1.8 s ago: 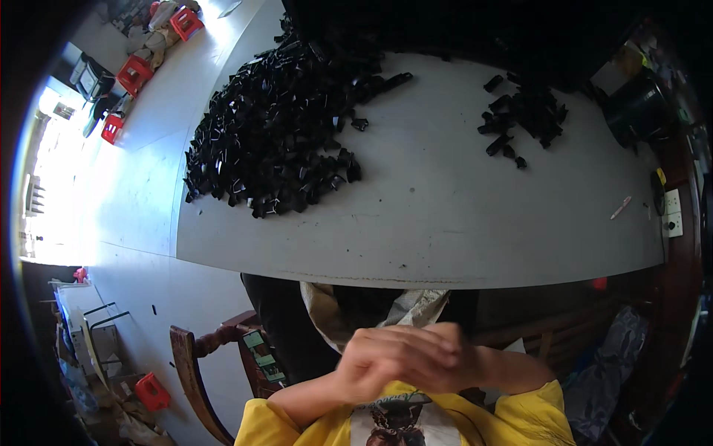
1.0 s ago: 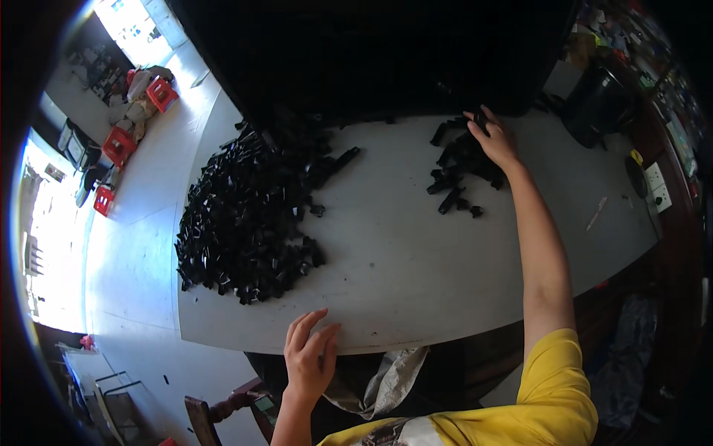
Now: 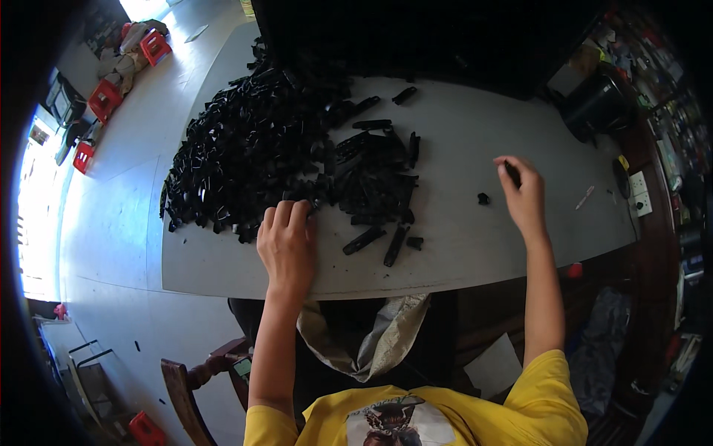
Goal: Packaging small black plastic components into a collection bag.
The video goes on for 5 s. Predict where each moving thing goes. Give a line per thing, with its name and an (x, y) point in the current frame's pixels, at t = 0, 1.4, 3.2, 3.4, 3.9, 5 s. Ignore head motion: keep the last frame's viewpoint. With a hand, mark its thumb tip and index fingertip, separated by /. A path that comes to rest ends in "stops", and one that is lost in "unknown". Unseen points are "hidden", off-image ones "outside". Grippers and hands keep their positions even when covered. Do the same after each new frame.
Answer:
long black plastic piece: (511, 173) (395, 312) (424, 331) (439, 297) (442, 302) (357, 316)
long black plastic piece: (363, 240) (363, 240) (363, 240) (363, 240) (363, 240) (382, 332)
small black plastic cap: (311, 206) (367, 313) hidden hidden hidden hidden
small black plastic cap: hidden (413, 249) (413, 249) (414, 251) (412, 251) (327, 322)
left hand: (309, 220)/(308, 211) (359, 324)/(357, 321) (406, 280)/(420, 285) (415, 261)/(414, 245) (410, 257)/(412, 246) (336, 333)/(327, 327)
right hand: (497, 165)/(496, 160) (395, 324)/(393, 298) (419, 335)/(419, 322) (429, 313)/(435, 295) (432, 313)/(445, 295) (381, 325)/(366, 302)

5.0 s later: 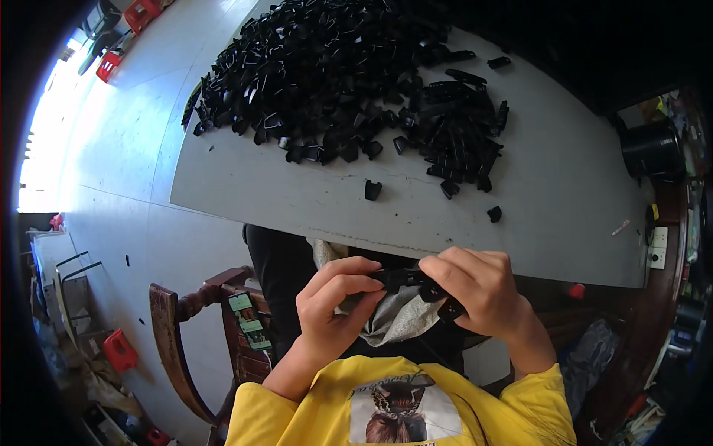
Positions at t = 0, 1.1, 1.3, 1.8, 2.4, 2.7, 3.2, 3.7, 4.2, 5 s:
long black plastic piece: (446, 304) hidden hidden (417, 265) hidden hidden hidden hidden hidden hidden
small black plastic cap: (372, 190) (387, 187) (390, 191) (384, 263) hidden hidden hidden hidden hidden hidden
handful of long black plastic pieces: hidden hidden hidden hidden hidden hidden (471, 199) (422, 236) (433, 285) (442, 322)
small black plastic cap: hidden hidden hidden hidden hidden hidden (430, 203) (370, 247) (375, 267) (388, 293)
left hand: (377, 292)/(373, 283) (384, 197)/(375, 176) (387, 199)/(383, 178) (380, 275)/(379, 243) (376, 302)/(417, 276) (437, 282)/(458, 284) (423, 215)/(428, 208) (366, 259)/(367, 251) (371, 282)/(368, 273) (384, 305)/(382, 298)
right hand: (431, 294)/(427, 265) (466, 159)/(488, 139) (475, 151)/(493, 134) (437, 284)/(434, 247) (416, 317)/(399, 308) (427, 313)/(420, 305) (464, 202)/(470, 179) (427, 235)/(433, 219) (434, 274)/(432, 253) (427, 305)/(432, 282)

